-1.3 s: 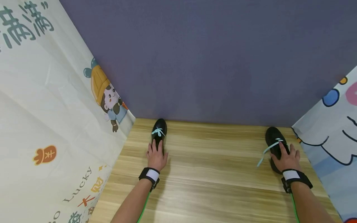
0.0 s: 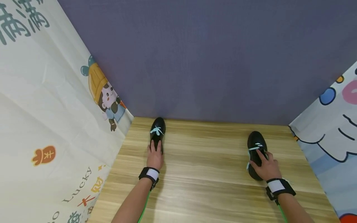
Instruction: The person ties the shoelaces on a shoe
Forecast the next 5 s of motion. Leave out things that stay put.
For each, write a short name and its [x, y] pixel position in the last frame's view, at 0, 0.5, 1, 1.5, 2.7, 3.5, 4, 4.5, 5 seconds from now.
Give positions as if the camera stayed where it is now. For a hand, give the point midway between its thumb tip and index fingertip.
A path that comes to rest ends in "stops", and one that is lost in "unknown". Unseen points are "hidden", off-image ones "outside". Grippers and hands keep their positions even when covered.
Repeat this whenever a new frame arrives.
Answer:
black shoe with light blue laces: [258, 155] [237, 162] [223, 168] [208, 175] [202, 178] stops
left hand: [162, 148] [174, 151] [196, 160] [203, 166] [196, 174] [176, 169] [180, 163] [187, 149] [200, 154]
right hand: [257, 157] [237, 165] [221, 171] [205, 181] [217, 180] [236, 177] [233, 165] [227, 155] [213, 155]

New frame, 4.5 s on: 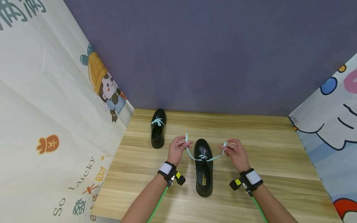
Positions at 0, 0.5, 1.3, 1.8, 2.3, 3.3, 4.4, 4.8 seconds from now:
left hand: [188, 140] [201, 145] [207, 145] [208, 146] [207, 146] [200, 152] [175, 164] [184, 158]
right hand: [228, 145] [214, 146] [209, 145] [209, 149] [209, 151] [220, 152] [240, 162] [230, 157]

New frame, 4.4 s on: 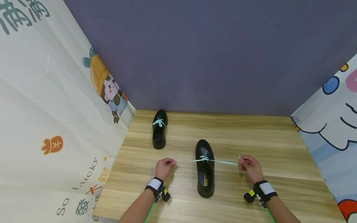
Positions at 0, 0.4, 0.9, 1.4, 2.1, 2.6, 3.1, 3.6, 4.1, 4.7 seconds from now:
left hand: [177, 163] [186, 158] [206, 159] [204, 162] [202, 163] [198, 162] [200, 155] [202, 150] [204, 152] [205, 153]
right hand: [242, 161] [231, 156] [211, 163] [212, 168] [214, 165] [217, 165] [215, 155] [213, 151] [211, 150] [209, 152]

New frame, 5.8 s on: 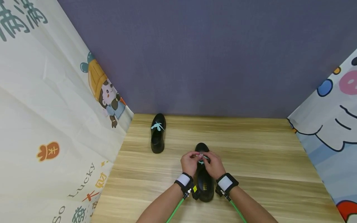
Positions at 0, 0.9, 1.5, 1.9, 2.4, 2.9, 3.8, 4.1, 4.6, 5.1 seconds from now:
left hand: [203, 155] [203, 156] [203, 158] [204, 159] [200, 160] [195, 163] [193, 164] [195, 165] [198, 161] [199, 163]
right hand: [204, 157] [204, 158] [203, 160] [204, 161] [209, 165] [211, 166] [214, 167] [210, 165] [205, 164] [206, 165]

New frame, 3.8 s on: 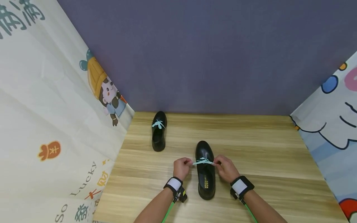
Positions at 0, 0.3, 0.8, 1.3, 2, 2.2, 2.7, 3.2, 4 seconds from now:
left hand: [194, 163] [197, 163] [200, 159] [200, 162] [196, 164] [195, 164] [196, 155] [219, 168] [214, 171]
right hand: [215, 166] [212, 163] [207, 162] [208, 163] [213, 162] [214, 161] [212, 154] [222, 152] [231, 156]

